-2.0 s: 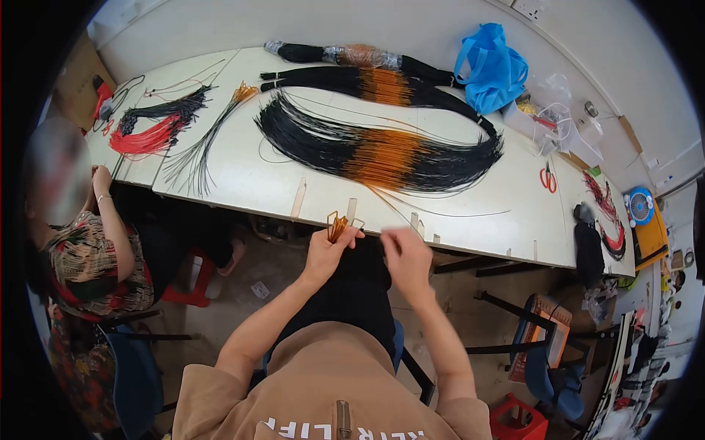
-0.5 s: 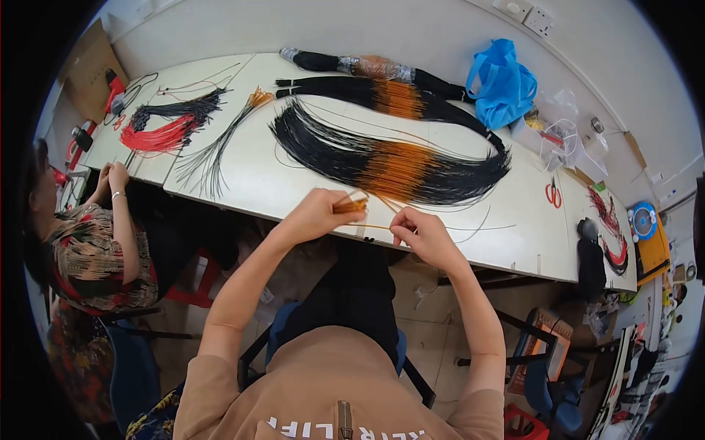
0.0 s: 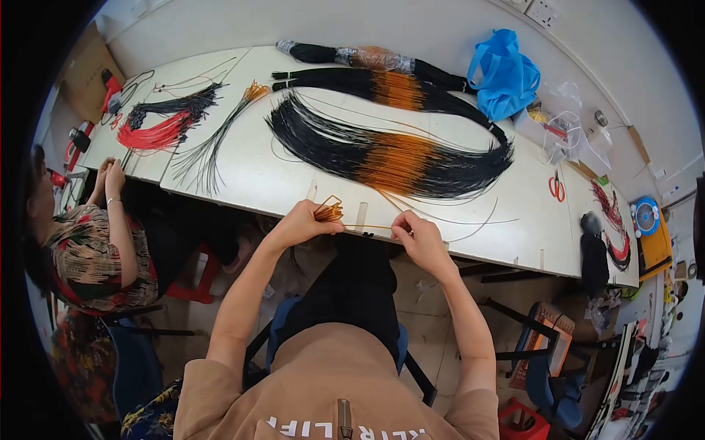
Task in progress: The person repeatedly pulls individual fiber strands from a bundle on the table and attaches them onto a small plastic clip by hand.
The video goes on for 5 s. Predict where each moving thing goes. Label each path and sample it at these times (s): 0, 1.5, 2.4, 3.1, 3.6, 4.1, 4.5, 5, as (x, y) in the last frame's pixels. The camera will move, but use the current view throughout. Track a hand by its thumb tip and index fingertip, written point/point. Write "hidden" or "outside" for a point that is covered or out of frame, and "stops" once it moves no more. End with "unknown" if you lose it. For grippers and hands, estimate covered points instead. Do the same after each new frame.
bunch of folded orange-black strands: (328, 211) (347, 220) (344, 265) (352, 241) (292, 214) (233, 205) (348, 192) (347, 210)
single orange-black strand: hidden hidden hidden hidden (399, 171) (451, 135) (363, 223) (380, 224)
left hand: (342, 229)/(330, 231) (355, 232)/(339, 230) (350, 272)/(349, 277) (370, 247)/(376, 255) (317, 207)/(326, 220) (267, 192)/(271, 199) (355, 202)/(345, 205) (359, 227)/(341, 228)
right hand: (397, 229)/(397, 232) (381, 235)/(379, 233) (362, 267)/(362, 266) (379, 278)/(377, 278) (404, 170)/(404, 166) (460, 130)/(459, 126) (392, 225)/(391, 226) (401, 223)/(399, 220)

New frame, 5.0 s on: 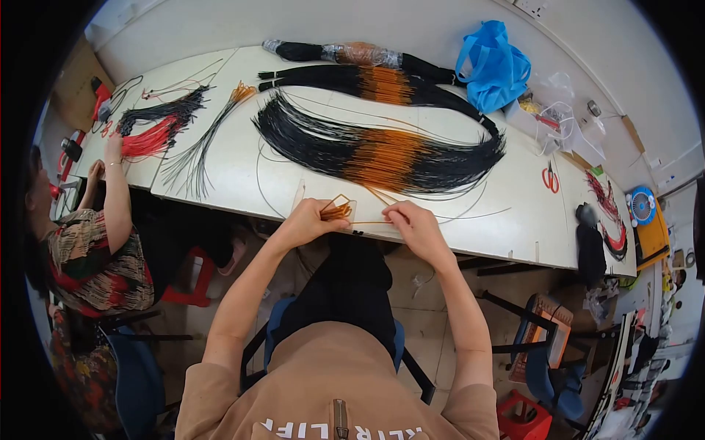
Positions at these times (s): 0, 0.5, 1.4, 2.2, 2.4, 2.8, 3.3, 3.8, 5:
bunch of folded orange-black strands: (336, 209) (331, 210) (336, 220) (340, 259) (319, 244) (340, 235) (299, 214) (224, 203) (326, 212)
single orange-black strand: (369, 222) (370, 222) (357, 230) (358, 236) (357, 237) hidden hidden hidden hidden
single orange-black strand: hidden hidden hidden hidden hidden hidden (384, 166) (513, 75) (357, 227)
left hand: (348, 225)/(330, 227) (343, 223)/(326, 226) (337, 233)/(325, 228) (347, 267)/(345, 270) (340, 255)/(342, 259) (358, 244)/(363, 251) (317, 211)/(328, 221) (249, 189)/(262, 199) (333, 225)/(316, 226)
right hand: (391, 220)/(389, 217) (402, 228)/(402, 225) (372, 231)/(370, 230) (358, 254)/(354, 252) (358, 264)/(354, 262) (354, 281)/(351, 281) (391, 166)/(391, 163) (495, 92)/(491, 74) (382, 230)/(380, 231)

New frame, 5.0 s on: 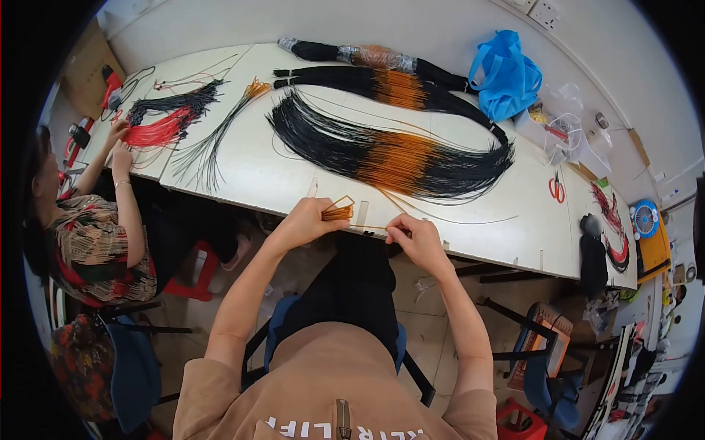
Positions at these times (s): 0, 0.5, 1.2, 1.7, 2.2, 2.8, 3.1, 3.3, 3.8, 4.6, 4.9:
bunch of folded orange-black strands: (338, 211) (345, 211) (346, 214) (349, 223) (350, 233) (331, 244) (355, 233) (350, 236) (266, 202) (359, 189) (350, 203)
single orange-black strand: hidden hidden hidden hidden hidden hidden hidden hidden (410, 148) (375, 217) (376, 221)
left hand: (345, 225)/(327, 225) (355, 225)/(340, 225) (353, 227)/(338, 226) (352, 232)/(337, 229) (353, 243)/(347, 244) (347, 253)/(349, 257) (370, 242)/(375, 250) (368, 236)/(374, 244) (290, 188)/(302, 202) (366, 205)/(357, 206) (362, 220)/(343, 222)
right hand: (392, 232)/(390, 233) (411, 233)/(412, 234) (383, 231)/(382, 228) (380, 234)/(379, 233) (380, 239)/(379, 236) (363, 269)/(359, 266) (366, 274)/(362, 272) (408, 219)/(407, 213) (417, 152)/(416, 147) (400, 223)/(398, 224) (402, 219)/(396, 219)

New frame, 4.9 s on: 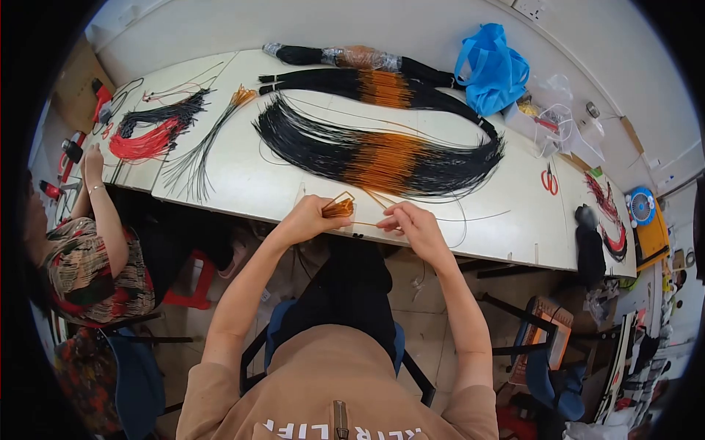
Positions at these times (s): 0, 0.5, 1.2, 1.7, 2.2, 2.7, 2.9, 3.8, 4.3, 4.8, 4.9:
bunch of folded orange-black strands: (338, 207) (336, 216) (334, 226) (345, 260) (344, 236) (306, 225) (261, 213) (331, 209) (337, 213) (330, 211) (330, 211)
single orange-black strand: (365, 223) (359, 230) (356, 235) (359, 238) (358, 242) hidden hidden hidden hidden hidden hidden
single orange-black strand: hidden hidden hidden hidden hidden hidden (385, 166) (358, 218) (362, 224) (370, 222) (370, 223)
left hand: (351, 223)/(331, 226) (346, 228)/(327, 231) (333, 237)/(328, 234) (351, 270)/(352, 273) (355, 244)/(361, 250) (330, 221)/(341, 230) (290, 200)/(303, 212) (336, 218)/(326, 215) (345, 227)/(329, 227) (340, 225)/(325, 227) (340, 224)/(325, 226)
right hand: (391, 221)/(385, 220) (377, 231)/(374, 231) (372, 236)/(370, 234) (358, 254)/(358, 254) (355, 274)/(353, 275) (396, 171)/(396, 168) (390, 165)/(390, 163) (379, 221)/(379, 221) (380, 225)/(380, 223) (404, 229)/(404, 228) (404, 229)/(405, 229)

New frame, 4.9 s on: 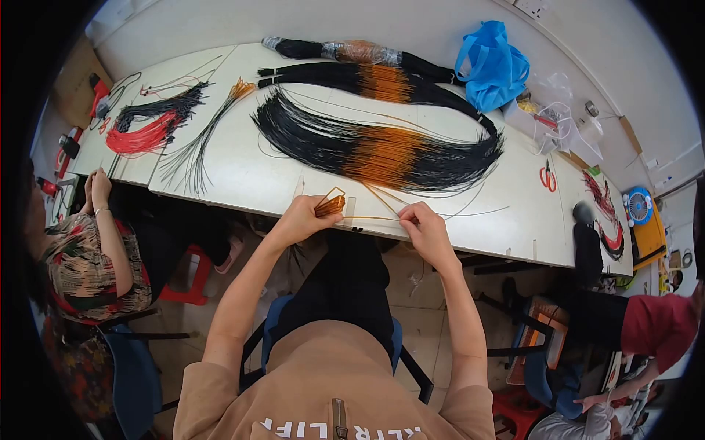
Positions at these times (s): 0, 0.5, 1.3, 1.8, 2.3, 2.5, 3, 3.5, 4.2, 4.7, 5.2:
bunch of folded orange-black strands: (329, 205) (329, 207) (328, 205) (338, 219) (338, 227) (340, 246) (327, 233) (333, 229) (337, 216) (331, 210) (338, 215)
single orange-black strand: (370, 218) (357, 220) (353, 222) (359, 229) (359, 232) (359, 233) (358, 238) (360, 237) (365, 222) (368, 221) (357, 225)
left hand: (339, 218)/(325, 220) (337, 221)/(324, 220) (338, 215)/(324, 220) (341, 229)/(328, 227) (340, 237)/(332, 237) (349, 257)/(345, 260) (345, 242)/(349, 248) (351, 236)/(354, 239) (350, 227)/(337, 236) (348, 224)/(336, 234) (346, 227)/(333, 228)
right hand: (404, 224)/(405, 223) (378, 223)/(378, 219) (374, 225)/(373, 224) (374, 230)/(372, 228) (374, 234)/(373, 233) (362, 246)/(363, 246) (354, 272)/(352, 272) (361, 261)/(357, 255) (386, 220)/(385, 219) (391, 225)/(393, 225) (372, 227)/(369, 223)

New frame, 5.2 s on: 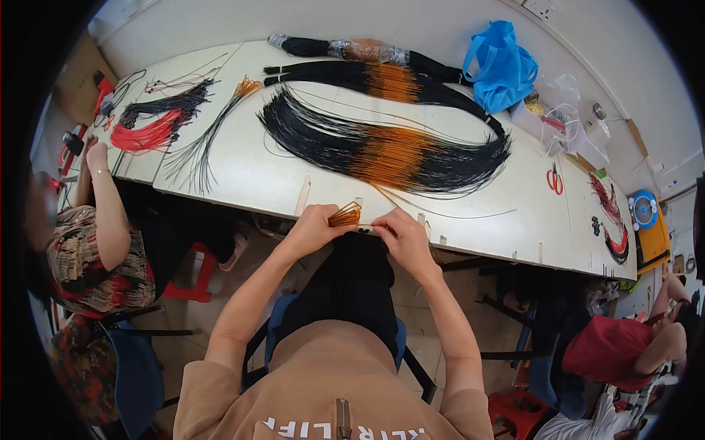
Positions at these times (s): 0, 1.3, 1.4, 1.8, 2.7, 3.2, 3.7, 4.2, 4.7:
bunch of folded orange-black strands: (345, 216) (344, 262) (330, 246) (346, 234) (230, 192) (274, 179) (346, 205) (348, 215) (347, 219)
single orange-black strand: hidden hidden hidden hidden (422, 116) (363, 213) (375, 219) (366, 229) (364, 231)
left hand: (353, 227)/(339, 228) (347, 266)/(347, 269) (347, 259)/(348, 262) (363, 244)/(369, 252) (252, 177)/(262, 190) (306, 190)/(305, 192) (358, 221)/(341, 224) (355, 227)/(336, 228) (353, 230)/(337, 229)
right hand: (379, 228)/(376, 224) (363, 258)/(361, 258) (362, 264)/(360, 263) (356, 274)/(354, 274) (431, 122)/(428, 117) (393, 213)/(392, 214) (399, 216)/(394, 215) (380, 229)/(377, 227) (379, 233)/(377, 229)

